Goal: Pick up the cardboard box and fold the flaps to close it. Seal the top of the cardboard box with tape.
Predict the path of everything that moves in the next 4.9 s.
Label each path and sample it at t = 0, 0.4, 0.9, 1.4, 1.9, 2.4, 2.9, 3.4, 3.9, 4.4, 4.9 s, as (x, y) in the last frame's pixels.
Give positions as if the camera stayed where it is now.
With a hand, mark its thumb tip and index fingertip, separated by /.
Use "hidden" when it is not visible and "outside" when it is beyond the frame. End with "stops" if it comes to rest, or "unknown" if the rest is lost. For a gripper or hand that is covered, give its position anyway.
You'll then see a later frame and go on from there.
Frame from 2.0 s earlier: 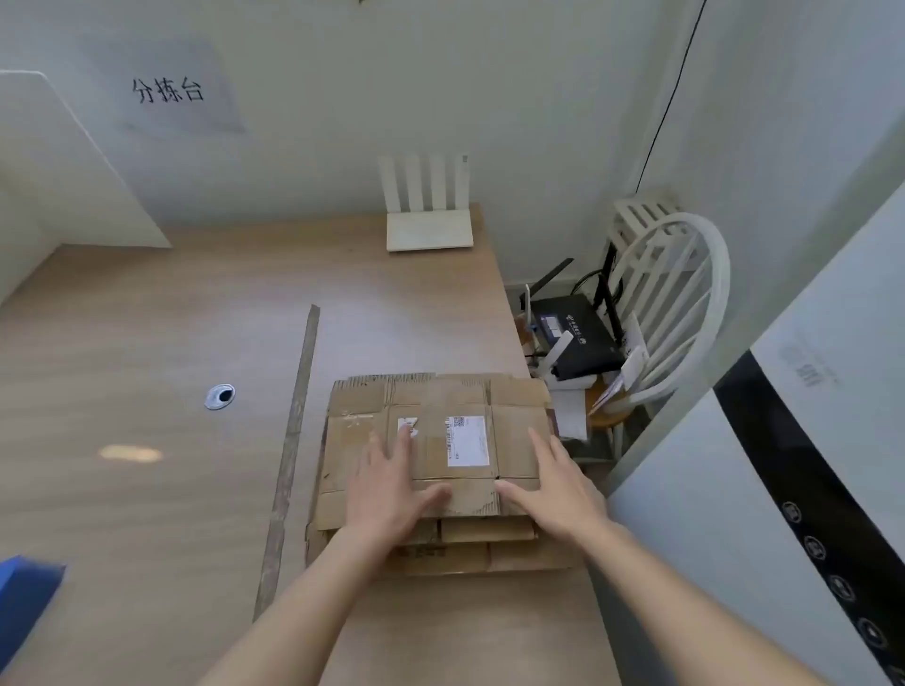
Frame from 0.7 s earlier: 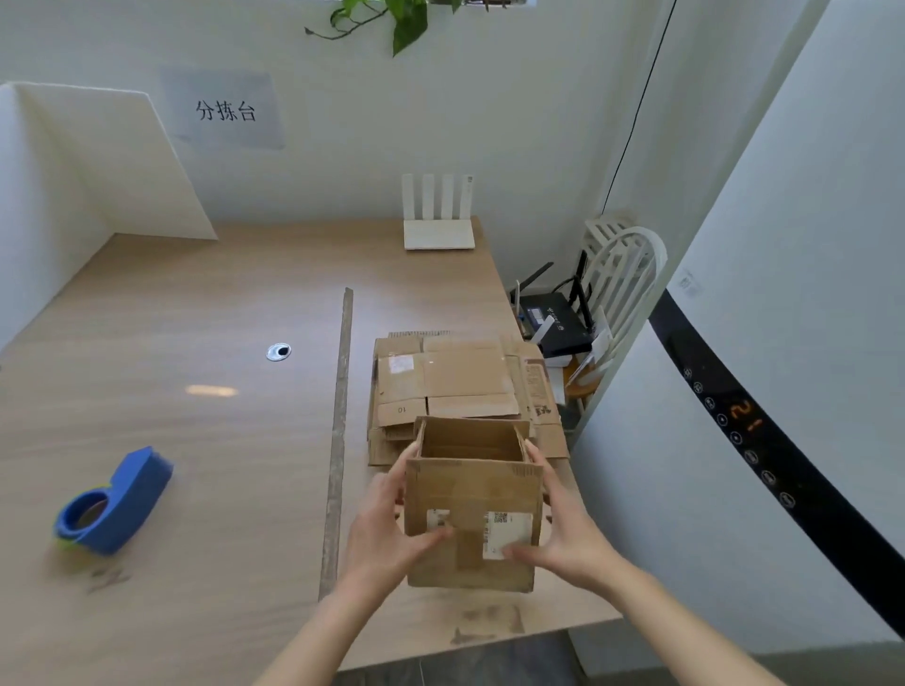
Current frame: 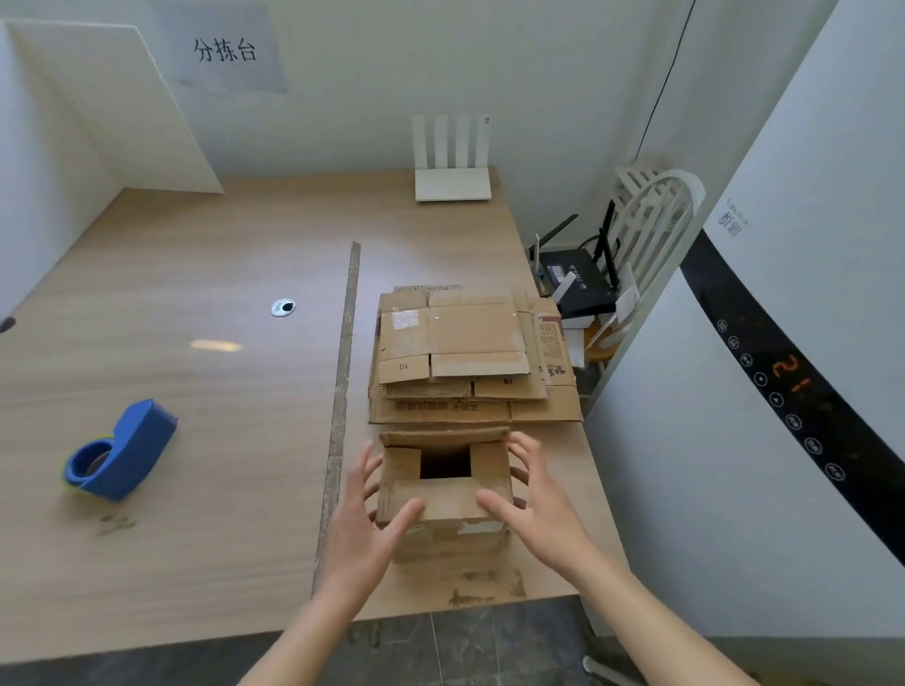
small cardboard box with white labels: (445, 492) (425, 486) (411, 479) (384, 468) (366, 467) (402, 490) (412, 493) (412, 493) (412, 493) (410, 489) (396, 480)
blue tape dispenser: (123, 451) (123, 451) (123, 451) (138, 448) (223, 443) (377, 460) (387, 461) (389, 461) (399, 456) (400, 454) (260, 487)
left hand: (426, 506)/(376, 439) (408, 501)/(395, 455) (389, 482)/(379, 441) (158, 449)/(112, 430) (208, 454)/(198, 408) (394, 435)/(396, 408) (415, 433)/(420, 419) (421, 437)/(424, 421) (425, 432)/(431, 419) (423, 433)/(428, 421) (289, 461)/(285, 455)
right hand: (474, 493)/(502, 429) (458, 479)/(456, 436) (441, 468)/(441, 429) (441, 472)/(439, 431) (424, 465)/(426, 425) (437, 470)/(438, 431) (464, 458)/(437, 443) (458, 447)/(454, 445) (464, 441)/(460, 441) (446, 449)/(450, 417) (439, 450)/(449, 422)

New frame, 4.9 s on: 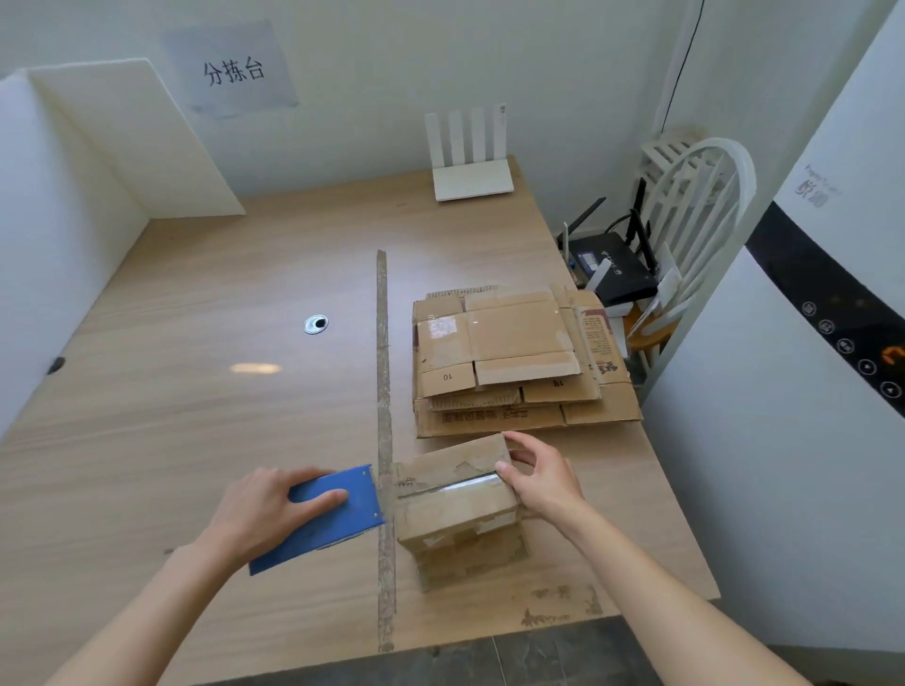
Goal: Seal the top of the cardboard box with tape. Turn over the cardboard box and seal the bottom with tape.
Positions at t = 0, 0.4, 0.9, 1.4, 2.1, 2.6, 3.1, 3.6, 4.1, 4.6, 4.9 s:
small cardboard box with white labels: (460, 504) (445, 507) (435, 511) (436, 511) (462, 528) (461, 528) (477, 554) stops
blue tape dispenser: (318, 518) (319, 532) (305, 514) (306, 525) (306, 525) (311, 518) (370, 479) (392, 493) (423, 562) (413, 626) (362, 629)
left hand: (346, 490)/(342, 485) (343, 503)/(342, 494) (319, 521)/(312, 483) (406, 501)/(393, 489) (443, 486)/(431, 445) (346, 524)/(317, 491) (382, 490)/(372, 442) (408, 510)/(400, 456) (444, 553)/(440, 491) (440, 606)/(440, 527) (403, 595)/(402, 531)
right hand: (497, 464)/(503, 433) (492, 466)/(496, 431) (491, 468)/(469, 429) (491, 477)/(475, 442) (462, 602)/(454, 525) (465, 568)/(464, 502) (425, 458)/(412, 425) (437, 475)/(432, 458) (492, 500)/(466, 496) (483, 548)/(473, 541) (566, 553)/(562, 548)

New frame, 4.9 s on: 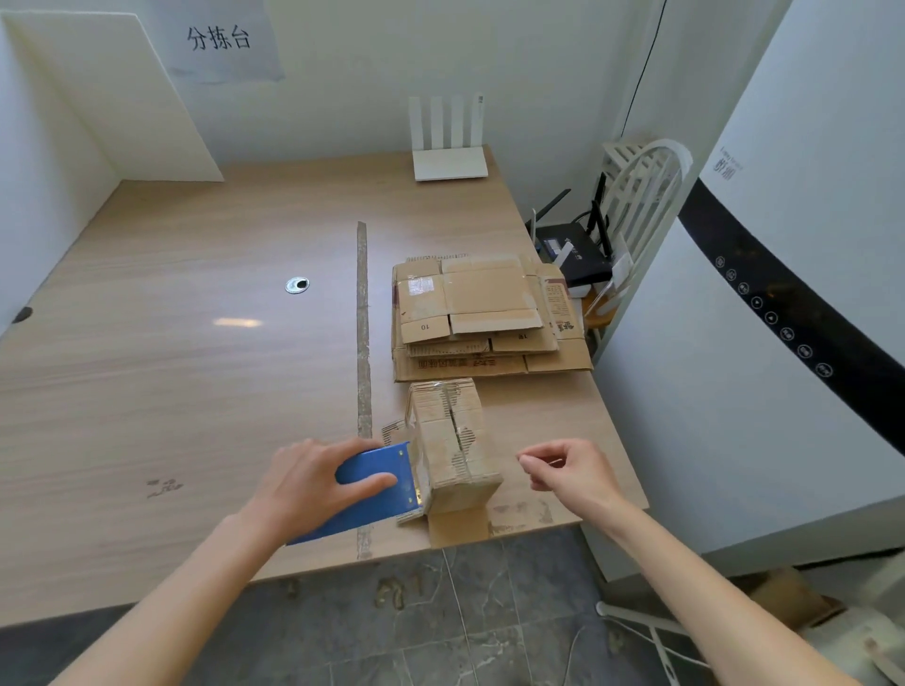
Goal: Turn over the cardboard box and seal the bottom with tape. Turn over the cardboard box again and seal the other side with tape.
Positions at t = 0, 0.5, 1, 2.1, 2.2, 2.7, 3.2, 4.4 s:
small cardboard box with white labels: (452, 453) (452, 453) (452, 453) (433, 436) (433, 435) (434, 436) (470, 468) (438, 431)
blue tape dispenser: (356, 491) (369, 482) (372, 479) (346, 491) (353, 489) (319, 461) (304, 473) (314, 479)
left hand: (389, 472)/(386, 436) (397, 460)/(388, 436) (401, 465)/(383, 438) (378, 470)/(366, 449) (390, 470)/(370, 452) (344, 485)/(331, 449) (438, 488)/(431, 396) (348, 495)/(316, 454)
right hand: (524, 454)/(520, 451) (519, 457)/(516, 453) (497, 465)/(517, 433) (417, 474)/(471, 405) (415, 475)/(470, 404) (402, 485)/(472, 410) (511, 499)/(469, 415) (470, 431)/(474, 393)

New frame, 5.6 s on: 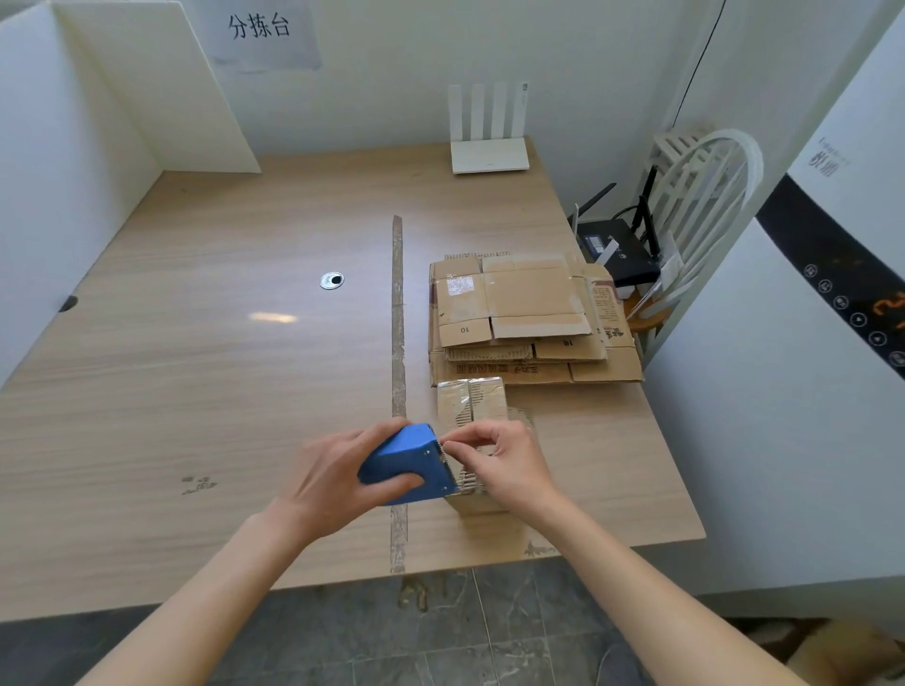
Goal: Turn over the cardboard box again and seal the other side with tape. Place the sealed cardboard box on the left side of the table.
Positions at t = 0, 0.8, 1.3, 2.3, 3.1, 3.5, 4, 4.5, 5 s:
small cardboard box with white labels: (477, 441) (477, 441) (477, 441) (494, 435) (512, 448) (572, 407) (569, 282) (385, 26) outside
blue tape dispenser: (400, 464) (362, 485) (413, 481) (373, 474) (403, 485) (403, 485) (403, 485) (403, 485) hidden
left hand: (415, 474)/(409, 426) (388, 468)/(380, 449) (443, 472)/(421, 443) (405, 468)/(378, 454) (519, 472)/(494, 428) (538, 465)/(534, 408) (570, 331)/(478, 251) (357, 153)/(243, 33) outside
right hand: (443, 447)/(441, 443) (532, 475)/(530, 474) (532, 460)/(563, 419) (472, 488)/(526, 419) (528, 456)/(541, 419) (581, 418)/(596, 407) (651, 302)/(701, 212) (478, 153)/outside (116, 110)/outside

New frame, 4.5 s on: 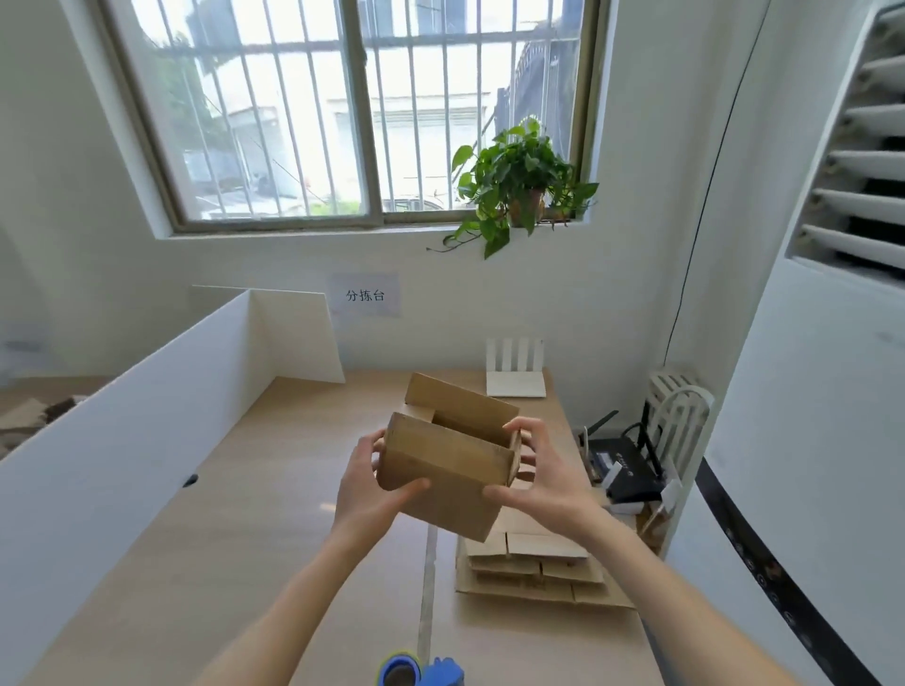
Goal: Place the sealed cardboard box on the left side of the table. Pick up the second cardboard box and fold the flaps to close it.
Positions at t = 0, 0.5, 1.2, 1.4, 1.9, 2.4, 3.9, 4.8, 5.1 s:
small cardboard box with white labels: (450, 457) (309, 434) (173, 388) (203, 377) (265, 395) (276, 394) (269, 385) stops
left hand: (432, 482)/(393, 430) (262, 460)/(231, 408) (89, 412)/(75, 381) (133, 391)/(123, 366) (221, 393)/(216, 377) (243, 410)/(237, 396) (171, 353)/(163, 315) (511, 456)/(492, 417) (518, 517)/(496, 484)
right hand: (483, 490)/(505, 427) (337, 454)/(338, 389) (179, 398)/(183, 347) (207, 384)/(214, 342) (262, 394)/(274, 366) (277, 395)/(283, 373) (205, 354)/(225, 304) (569, 464)/(594, 430) (554, 528)/(575, 498)

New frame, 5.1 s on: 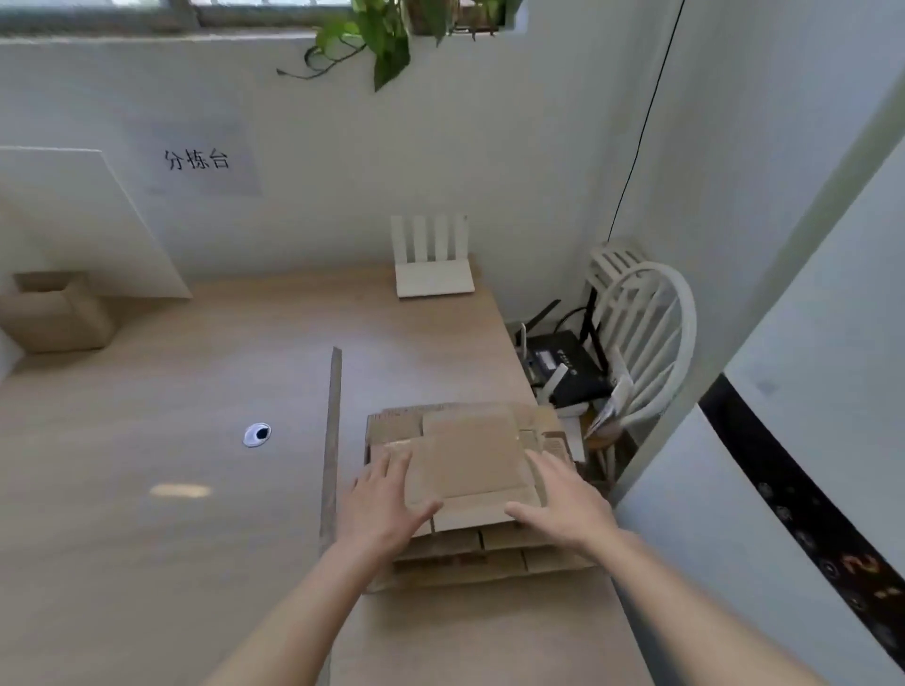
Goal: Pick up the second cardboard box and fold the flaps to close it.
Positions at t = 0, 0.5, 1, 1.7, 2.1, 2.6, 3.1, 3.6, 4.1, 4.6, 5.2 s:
plain brown cardboard box: (460, 470) (456, 474) (474, 475) outside outside outside outside outside outside outside outside
left hand: (445, 493)/(408, 442) (455, 495)/(392, 456) (475, 567)/(400, 436) outside outside outside outside outside/(448, 671) outside outside outside
right hand: (500, 500)/(527, 443) (483, 493)/(516, 437) (518, 490)/(566, 406) outside outside/(555, 682) outside outside/(539, 671) outside/(525, 669) outside/(517, 665) outside outside

